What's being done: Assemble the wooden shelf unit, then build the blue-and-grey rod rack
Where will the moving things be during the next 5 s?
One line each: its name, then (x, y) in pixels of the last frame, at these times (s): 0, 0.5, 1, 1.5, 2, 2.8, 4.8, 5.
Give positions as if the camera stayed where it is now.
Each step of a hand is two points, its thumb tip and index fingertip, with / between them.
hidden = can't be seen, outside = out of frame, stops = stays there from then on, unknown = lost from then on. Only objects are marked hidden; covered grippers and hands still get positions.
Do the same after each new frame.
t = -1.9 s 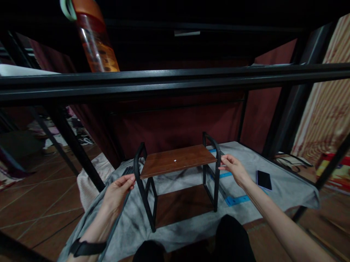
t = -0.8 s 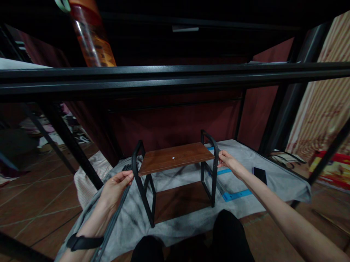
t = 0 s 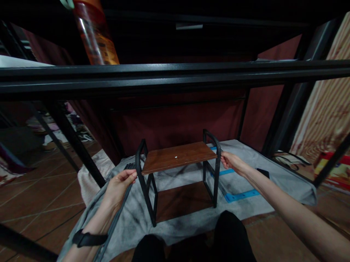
left hand: (139, 174)/(137, 173) (139, 174)/(137, 173) (139, 174)/(136, 173) (138, 174)/(137, 174) (136, 174)/(135, 173) (146, 203)/(143, 195) unknown
right hand: (219, 155)/(222, 159) (220, 156)/(224, 158) (219, 155)/(223, 159) (219, 154)/(225, 160) (220, 154)/(223, 160) (223, 163)/(224, 164) (219, 156)/(218, 157) (219, 155)/(219, 158)

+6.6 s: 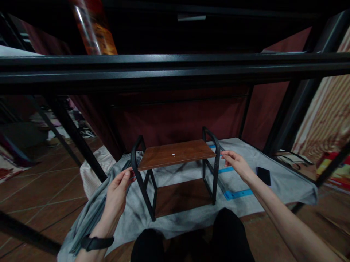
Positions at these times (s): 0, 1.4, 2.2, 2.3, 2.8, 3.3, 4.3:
left hand: (130, 172)/(132, 170) (128, 173)/(131, 169) (137, 171)/(136, 167) stops
right hand: (222, 155)/(220, 155) (234, 177)/(232, 178) (221, 156)/(218, 153) (223, 155)/(219, 153) (223, 153)/(220, 155) stops

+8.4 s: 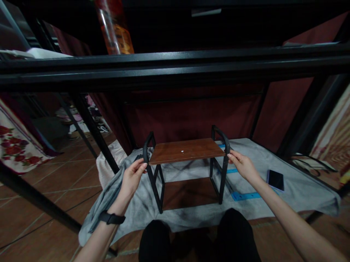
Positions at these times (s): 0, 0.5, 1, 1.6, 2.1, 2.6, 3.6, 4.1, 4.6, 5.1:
left hand: (149, 164)/(147, 161) (145, 163)/(146, 160) (142, 165)/(143, 162) (143, 178)/(144, 174) (151, 205)/(151, 205) outside/(213, 247) outside unknown
right hand: (228, 155)/(225, 154) (232, 153)/(229, 153) (233, 154)/(230, 154) (240, 179)/(237, 176) (228, 215)/(226, 218) (213, 251)/(208, 249) outside unknown

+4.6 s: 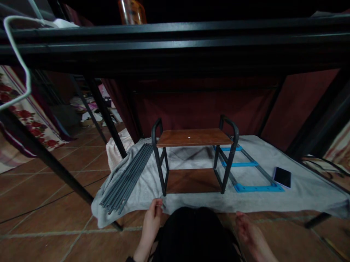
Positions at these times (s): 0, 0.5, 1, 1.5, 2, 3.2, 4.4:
left hand: (163, 202)/(164, 205) (161, 198)/(166, 198) (158, 196)/(162, 196) (143, 160)/(144, 165) (136, 135)/(136, 133) (148, 123)/(148, 125) (151, 130)/(152, 131)
right hand: (238, 218)/(239, 217) (232, 204)/(231, 196) (239, 194)/(239, 184) (250, 167)/(252, 165) (258, 135)/(263, 135) (241, 121)/(238, 123) (238, 124)/(237, 120)

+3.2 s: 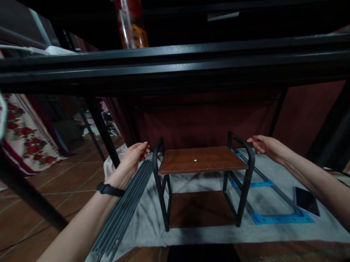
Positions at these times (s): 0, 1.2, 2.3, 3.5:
left hand: (150, 146)/(150, 147) (153, 153)/(154, 153) (154, 147)/(154, 148) (157, 146)/(162, 147)
right hand: (254, 139)/(250, 142) (251, 143)/(249, 139) (246, 140)/(245, 140) (245, 141)/(244, 143)

